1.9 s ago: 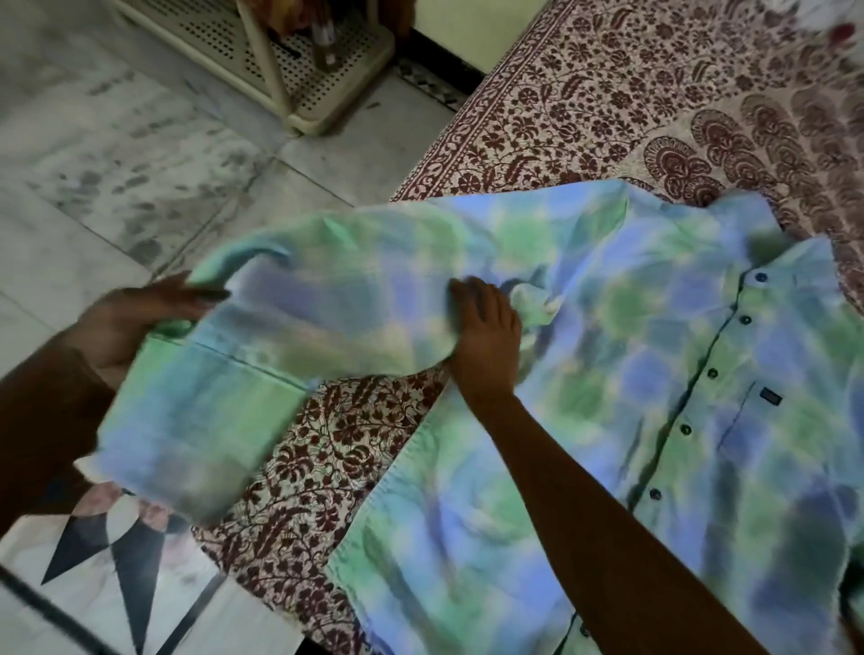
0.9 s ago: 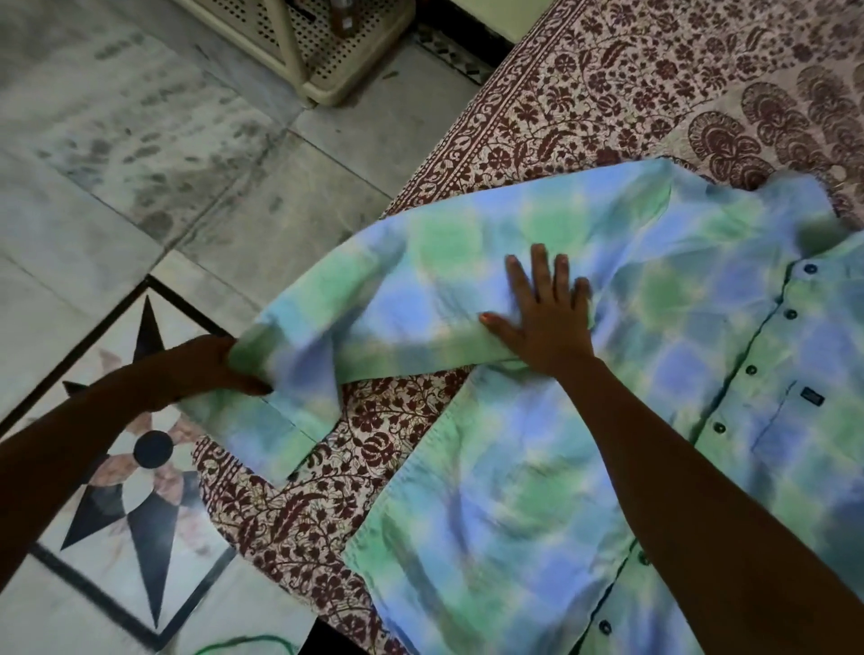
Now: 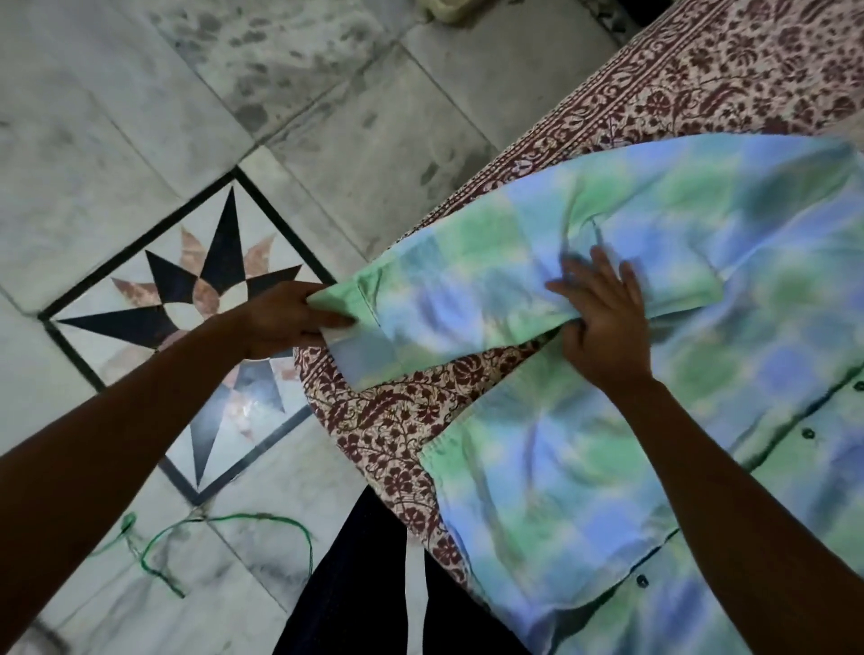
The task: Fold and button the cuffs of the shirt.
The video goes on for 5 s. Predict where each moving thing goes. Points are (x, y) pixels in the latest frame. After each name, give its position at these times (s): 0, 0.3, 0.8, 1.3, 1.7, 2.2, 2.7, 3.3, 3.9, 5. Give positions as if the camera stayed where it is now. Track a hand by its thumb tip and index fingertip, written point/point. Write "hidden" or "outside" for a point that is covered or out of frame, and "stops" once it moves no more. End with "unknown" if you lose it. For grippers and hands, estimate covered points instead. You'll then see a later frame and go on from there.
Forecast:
green and blue plaid shirt: (722, 419) (707, 440) (686, 435) (713, 427) (733, 435) (734, 434) (725, 426) (722, 428) (727, 431) (731, 427)
left hand: (346, 326)/(356, 309) (341, 342)/(362, 319) (360, 323)/(389, 292) (451, 305)/(464, 264) (451, 312)/(457, 274) (474, 270)/(466, 279) (475, 259)/(472, 278) (478, 263)/(479, 281) (472, 270)/(480, 269) (460, 271)/(469, 261)
right hand: (574, 315)/(549, 280) (421, 343)/(436, 283) (416, 316)/(400, 295) (505, 282)/(538, 275) (478, 334)/(489, 323) (482, 310)/(480, 287) (492, 278)/(496, 277) (493, 282)/(489, 281) (483, 279)/(492, 241) (466, 279)/(484, 258)

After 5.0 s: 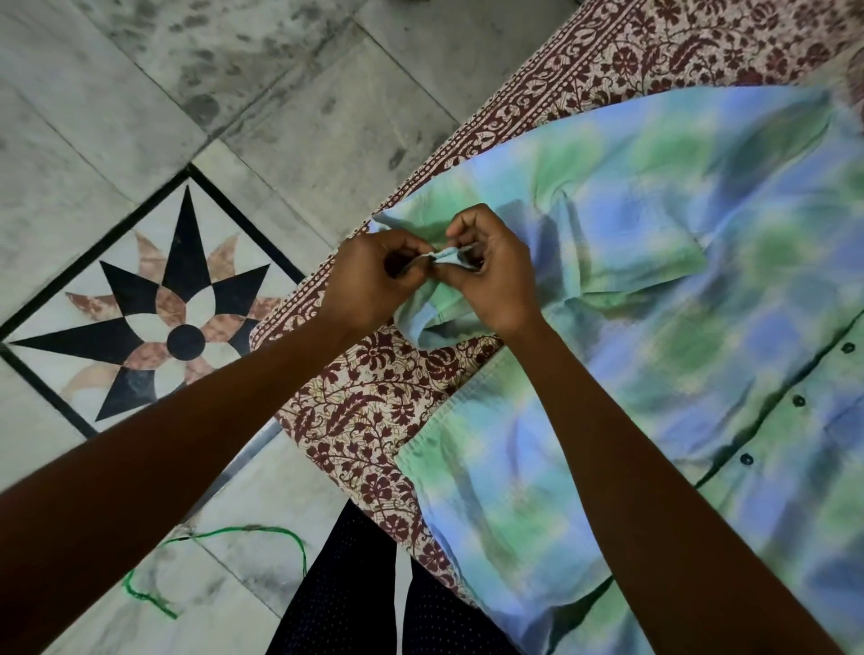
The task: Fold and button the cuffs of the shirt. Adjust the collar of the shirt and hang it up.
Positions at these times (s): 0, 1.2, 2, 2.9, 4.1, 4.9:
green and blue plaid shirt: (722, 405) (745, 399) (733, 400) (729, 397) (725, 410) (725, 410)
left hand: (423, 258)/(433, 246) (378, 225)/(380, 211) (326, 259)/(293, 223) (530, 124)/(500, 144) (596, 226)/(603, 181) (755, 248)/(751, 177)
right hand: (431, 266)/(447, 242) (396, 309)/(464, 254) (357, 362)/(386, 294) (704, 144)/(704, 114) (623, 233)/(645, 207) outside

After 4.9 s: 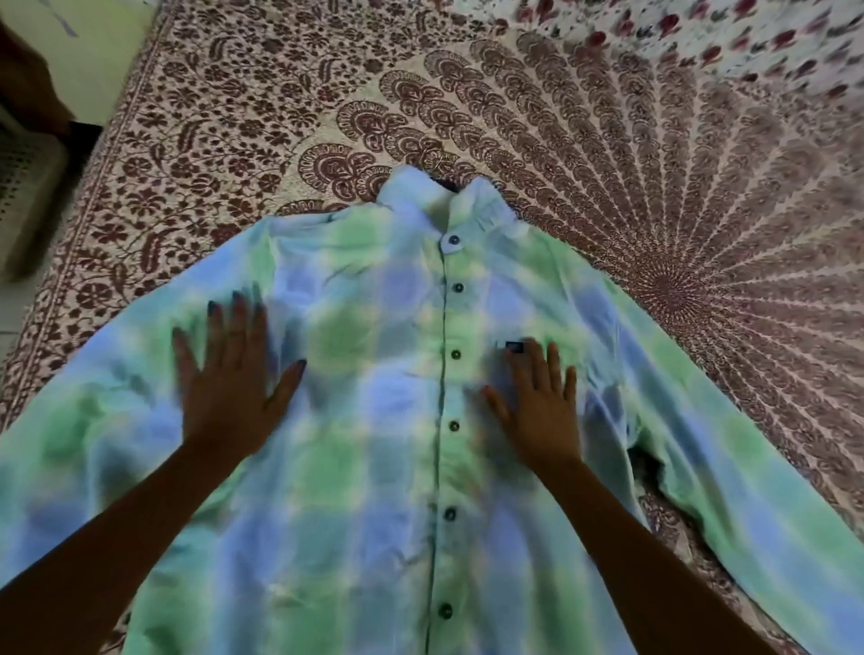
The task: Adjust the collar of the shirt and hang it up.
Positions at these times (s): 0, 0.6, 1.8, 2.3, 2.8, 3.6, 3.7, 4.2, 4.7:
green and blue plaid shirt: (425, 466) (425, 466) (440, 404) (442, 403) (445, 400) (444, 405) stops
left hand: (298, 360)/(257, 310) (390, 185)/(389, 153) (423, 152)/(396, 189) (390, 187)/(394, 183) (391, 188)/(412, 165) (384, 204)/(415, 186) (386, 207)/(417, 197) (411, 200)/(411, 192) (450, 232)/(452, 204)
right hand: (485, 383)/(504, 352) (473, 179)/(482, 156) (459, 172)/(478, 185) (489, 197)/(494, 206) (494, 199)/(492, 209) (490, 207)/(493, 212) (486, 203)/(482, 217) (506, 217)/(508, 201) (483, 225)/(486, 218)

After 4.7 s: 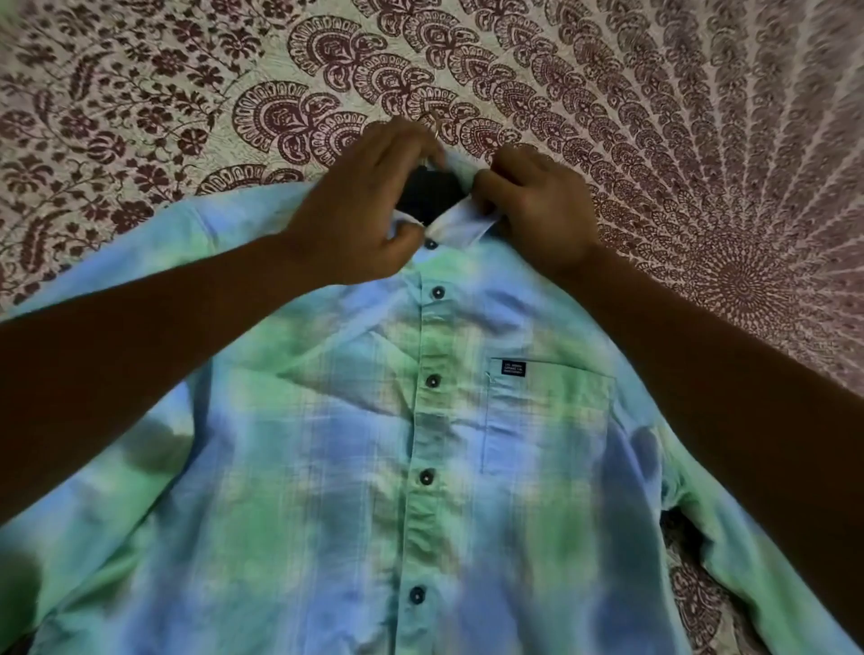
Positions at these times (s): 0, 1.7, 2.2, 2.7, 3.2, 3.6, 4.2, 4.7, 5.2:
green and blue plaid shirt: (416, 462) (416, 465) (414, 464) (416, 463) (416, 463) (416, 463) (415, 475) (410, 518) hidden
black hanger with metal hook: (432, 189) (432, 189) (432, 189) (432, 189) (432, 189) (432, 189) (419, 207) (444, 128) hidden
right hand: (479, 200)/(482, 191) (492, 192)/(478, 178) (404, 230)/(432, 236) (509, 209)/(490, 186) (467, 198)/(513, 133) (524, 221)/(551, 192) (509, 288)/(527, 235) (553, 286)/(558, 240) unknown

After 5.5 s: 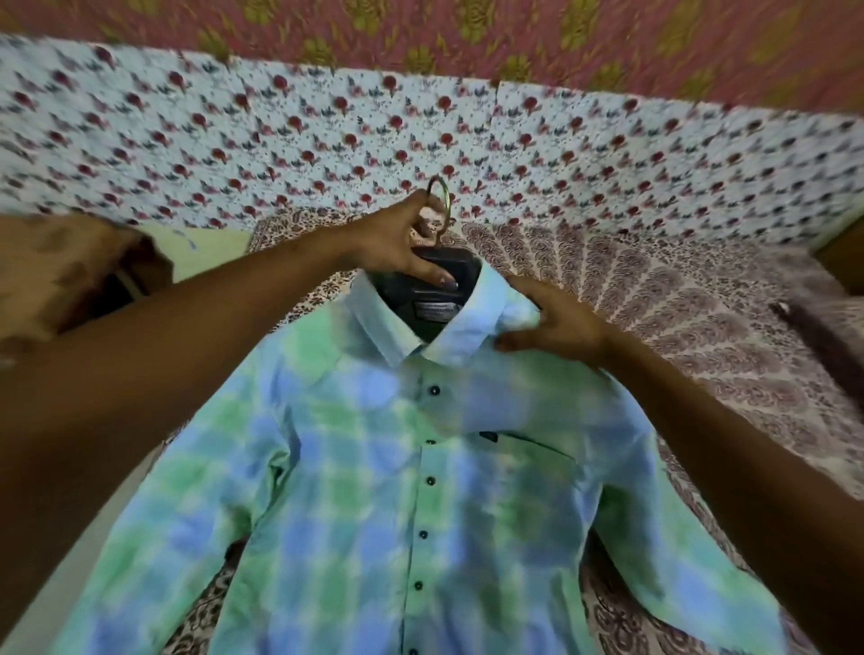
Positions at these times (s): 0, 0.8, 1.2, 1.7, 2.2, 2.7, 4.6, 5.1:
green and blue plaid shirt: (421, 493) outside hidden hidden hidden hidden hidden hidden
black hanger with metal hook: (436, 270) (517, 163) outside hidden hidden hidden hidden hidden
left hand: (449, 280)/(449, 216) (517, 203)/(504, 176) (345, 162)/(318, 133) outside outside unknown
right hand: (493, 346)/(484, 300) outside/(550, 16) unknown

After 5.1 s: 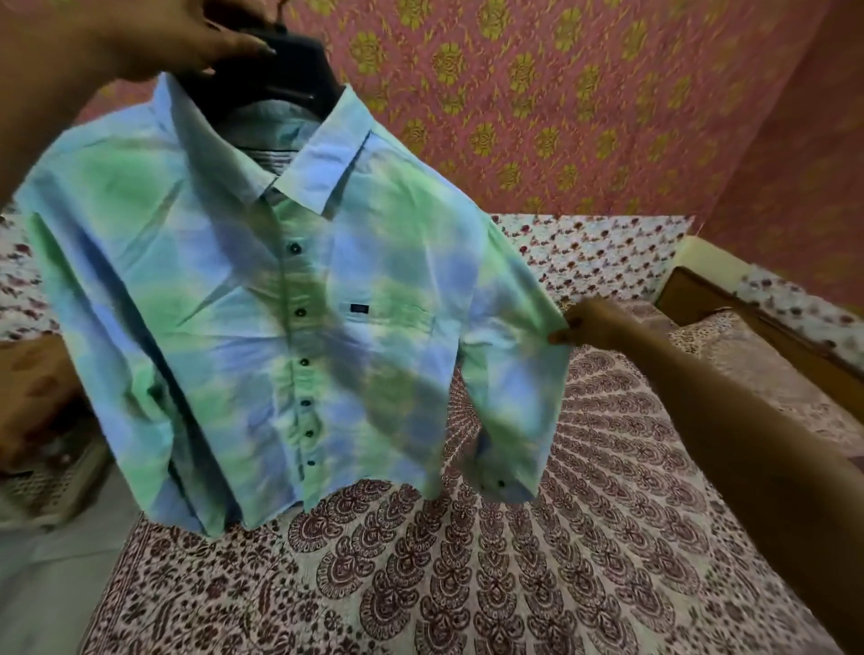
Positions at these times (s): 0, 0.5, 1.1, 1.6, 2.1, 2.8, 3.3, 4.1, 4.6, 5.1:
green and blue plaid shirt: hidden hidden (357, 342) (412, 334) (551, 363) outside hidden hidden hidden hidden
black hanger with metal hook: hidden hidden (354, 53) (423, 74) (627, 112) hidden hidden hidden hidden hidden

